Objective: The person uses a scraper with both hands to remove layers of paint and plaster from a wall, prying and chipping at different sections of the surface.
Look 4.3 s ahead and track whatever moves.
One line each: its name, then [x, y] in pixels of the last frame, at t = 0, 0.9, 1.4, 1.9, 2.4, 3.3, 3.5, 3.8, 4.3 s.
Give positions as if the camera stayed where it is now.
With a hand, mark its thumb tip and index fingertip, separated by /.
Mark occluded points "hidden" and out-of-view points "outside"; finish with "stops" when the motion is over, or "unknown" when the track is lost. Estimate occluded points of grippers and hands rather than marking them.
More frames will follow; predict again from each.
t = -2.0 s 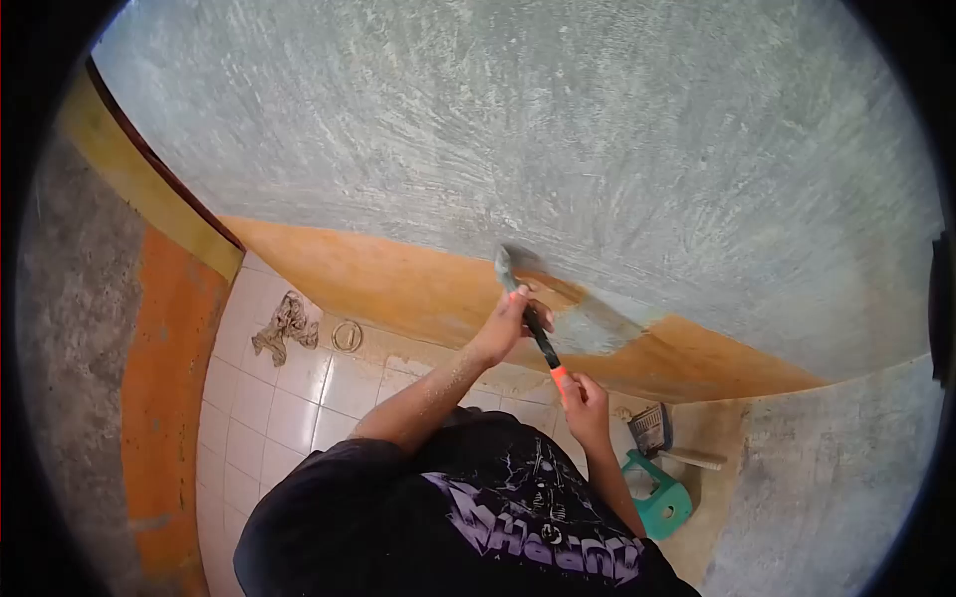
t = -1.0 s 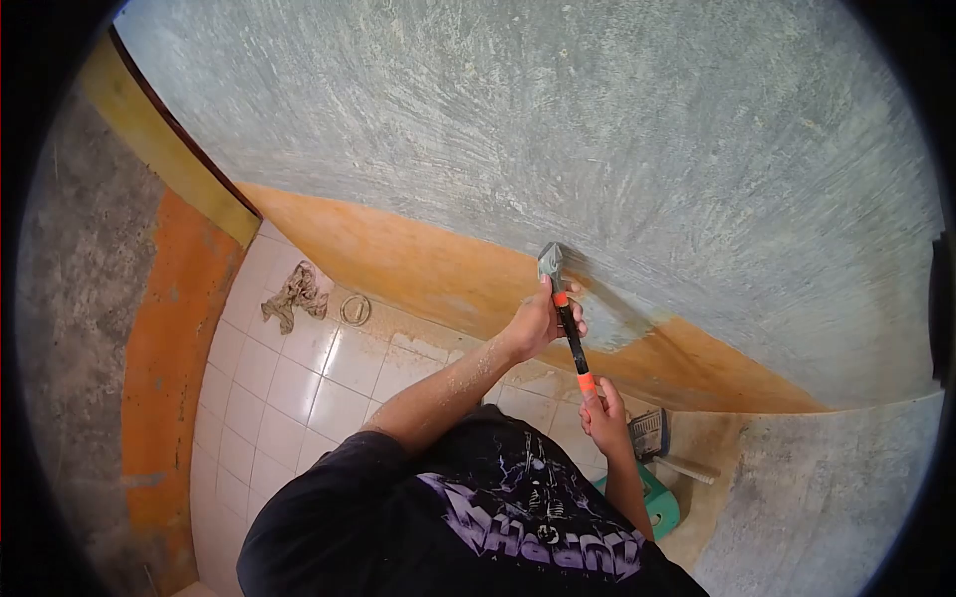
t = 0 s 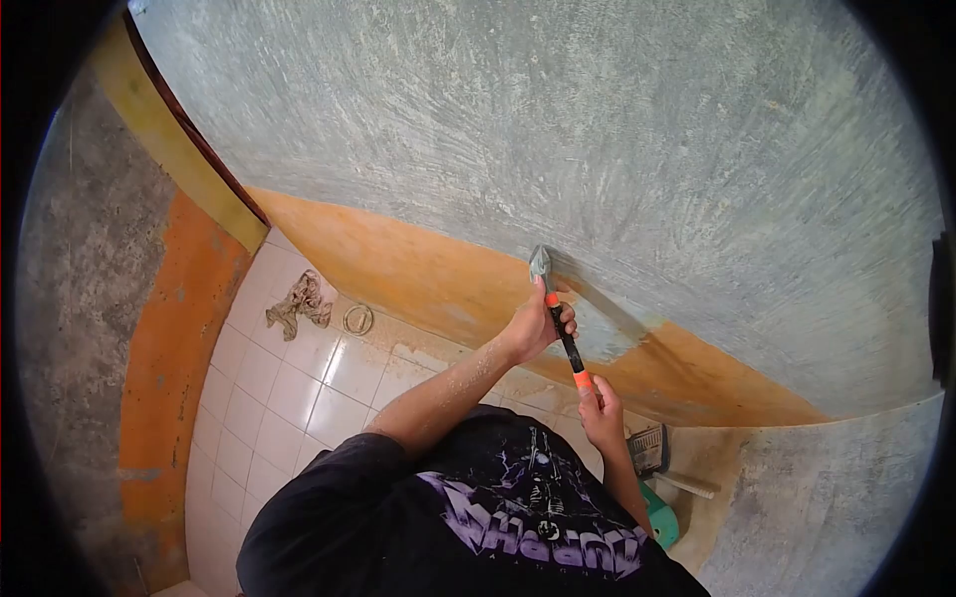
orange and black long-handled scraper: [563, 328] [562, 330] [548, 323] [546, 325] [529, 314] [488, 299] [472, 293] [462, 292] [446, 292]
left hand: [536, 275]/[567, 291] [537, 276]/[568, 293] [518, 270]/[555, 285] [515, 269]/[553, 288] [496, 261]/[536, 280] [452, 248]/[494, 264] [438, 244]/[479, 258] [435, 239]/[473, 260] [420, 237]/[456, 261]
right hand: [581, 387]/[583, 375] [581, 390]/[581, 382] [569, 383]/[569, 378] [562, 380]/[564, 373] [553, 376]/[555, 371] [513, 356]/[517, 350] [495, 349]/[501, 344] [482, 351]/[485, 346] [460, 351]/[467, 346]

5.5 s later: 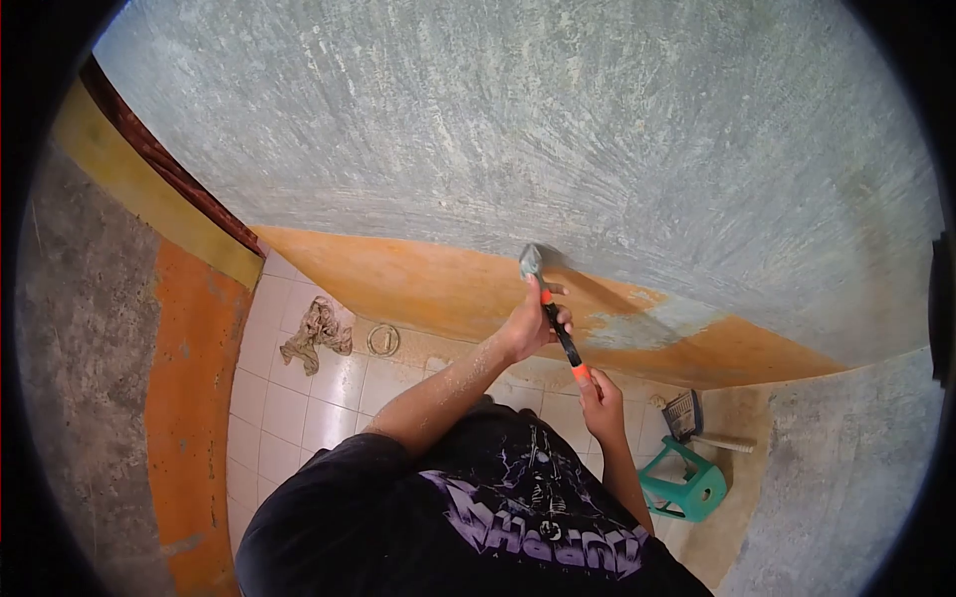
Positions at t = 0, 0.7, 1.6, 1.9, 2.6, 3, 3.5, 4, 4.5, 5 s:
orange and black long-handled scraper: [559, 327] [566, 329] [526, 320] [550, 349] [658, 471] [721, 444] [740, 394] [733, 378] stops
left hand: [528, 273]/[566, 295] [537, 275]/[574, 301] [486, 268]/[530, 284] [516, 296]/[555, 315] [664, 425]/[675, 443] [740, 406]/[739, 418] [768, 358]/[759, 376] [762, 344]/[751, 362] stops
right hand: [583, 379]/[580, 372] [587, 381]/[584, 375] [553, 370]/[555, 363] [571, 400]/[572, 393] [654, 507]/[649, 500] [701, 485]/[699, 476] [718, 422]/[703, 426] [713, 404]/[698, 410] stops

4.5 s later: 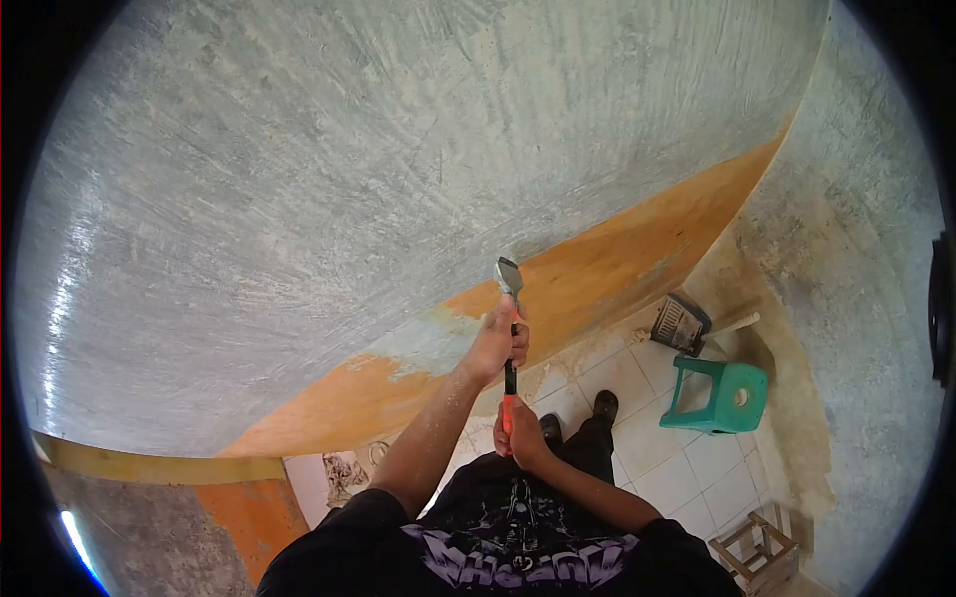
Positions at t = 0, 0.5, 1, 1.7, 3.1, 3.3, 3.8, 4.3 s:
orange and black long-handled scraper: [509, 358] [505, 360] [511, 355] [510, 356] [528, 344] [516, 354] stops
left hand: [504, 294]/[522, 319] [502, 294]/[521, 320] [503, 290]/[523, 315] [506, 290]/[525, 315] [520, 279]/[541, 304] [510, 288]/[532, 310] [509, 289]/[530, 310] [517, 283]/[538, 307]
right hand: [514, 396]/[501, 417] [513, 395]/[499, 417] [516, 394]/[500, 415] [514, 395]/[500, 415] [529, 383]/[514, 404] stops

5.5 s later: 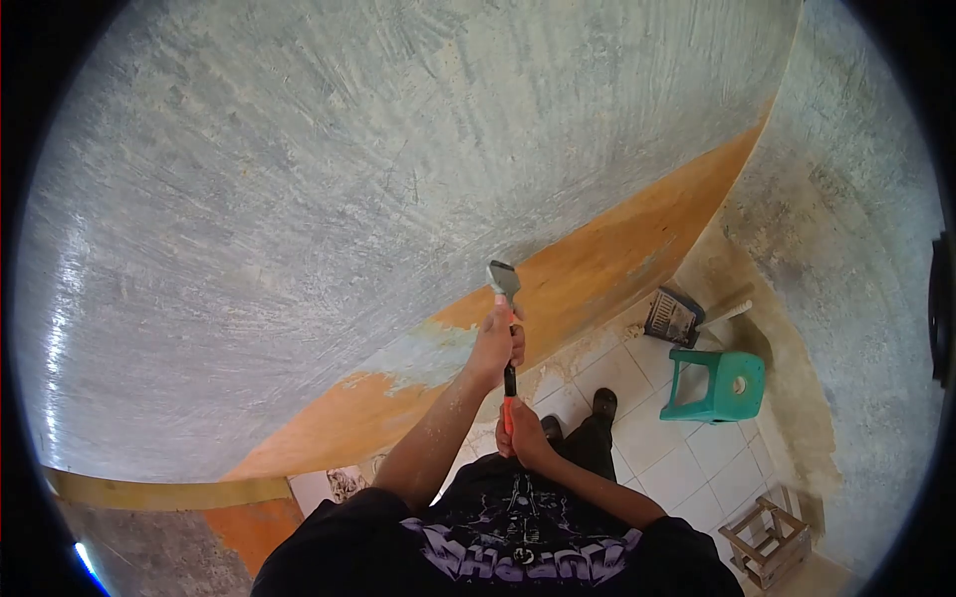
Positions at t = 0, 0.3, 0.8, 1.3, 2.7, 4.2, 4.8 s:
orange and black long-handled scraper: [509, 360] [516, 355] [519, 352] [516, 353] [526, 348] [548, 330] [537, 338]
left hand: [500, 296]/[520, 319] [506, 291]/[526, 314] [515, 285]/[532, 311] [512, 286]/[532, 312] [522, 281]/[541, 305] [547, 263]/[563, 287] [537, 270]/[555, 294]
right hand: [516, 397]/[503, 418] [522, 391]/[508, 414] [526, 387]/[510, 410] [522, 389]/[506, 412] [533, 385]/[517, 409] [547, 369]/[530, 393] [541, 374]/[524, 400]

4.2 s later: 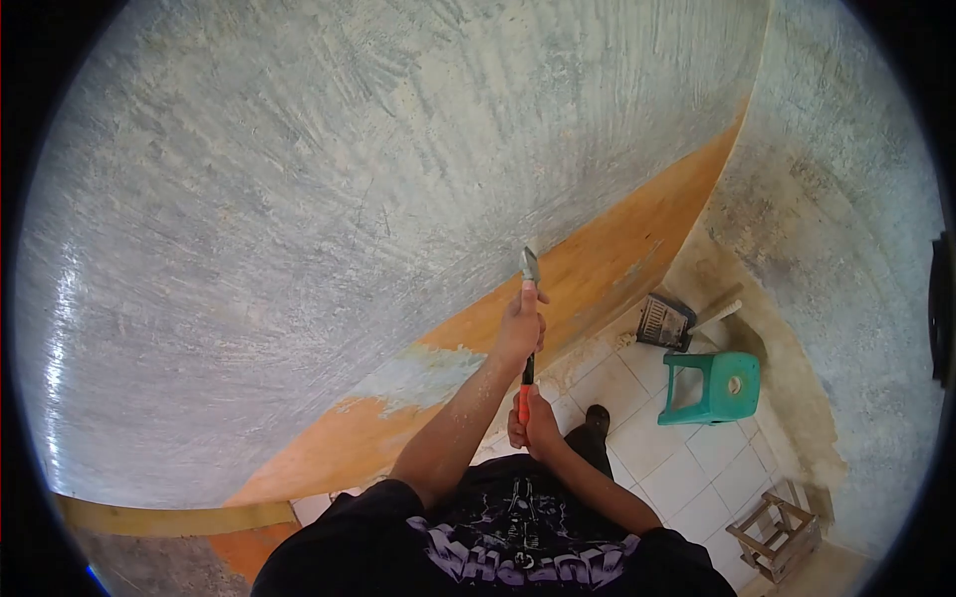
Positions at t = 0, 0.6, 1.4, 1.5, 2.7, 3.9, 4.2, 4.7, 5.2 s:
orange and black long-handled scraper: [530, 348] [520, 357] [526, 355] [525, 356] [540, 346] [555, 332] [556, 330] [573, 317] [582, 310]
left hand: [525, 282]/[543, 305] [515, 290]/[535, 312] [520, 291]/[538, 311] [521, 290]/[539, 311] [537, 278]/[554, 299] [559, 259]/[573, 281] [559, 258]/[573, 281] [574, 249]/[588, 273] [585, 237]/[599, 262]
right hand: [532, 386]/[517, 410] [527, 391]/[512, 417] [533, 389]/[519, 415] [534, 389]/[520, 415] [546, 379]/[531, 404] [559, 363]/[541, 390] [561, 364]/[544, 390] [578, 351]/[561, 379] [589, 341]/[570, 368]

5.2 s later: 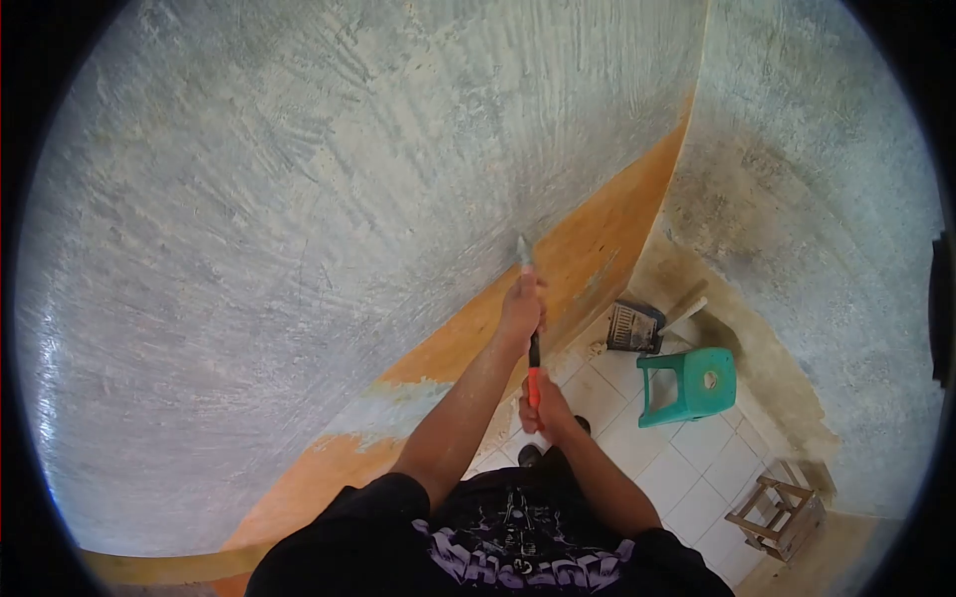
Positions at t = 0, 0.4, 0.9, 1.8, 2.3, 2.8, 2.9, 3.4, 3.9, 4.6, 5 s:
orange and black long-handled scraper: [533, 333] [526, 346] [524, 353] [551, 325] [553, 328] [549, 326] [548, 326] [549, 325] [558, 313] [570, 300] [578, 292]
left hand: [528, 262]/[546, 284] [513, 281]/[534, 299] [496, 292]/[523, 297] [530, 268]/[558, 280] [536, 271]/[551, 279] [534, 272]/[547, 282] [534, 271]/[548, 282] [536, 269]/[549, 280] [547, 255]/[558, 267] [564, 239]/[573, 254] [572, 229]/[580, 246]
right hand: [544, 362]/[529, 390] [540, 377]/[524, 405] [544, 403]/[531, 409] [566, 367]/[554, 381] [567, 368]/[556, 383] [562, 369]/[550, 383] [560, 368]/[549, 384] [560, 367]/[549, 382] [565, 356]/[554, 372] [579, 340]/[564, 356] [586, 331]/[570, 347]

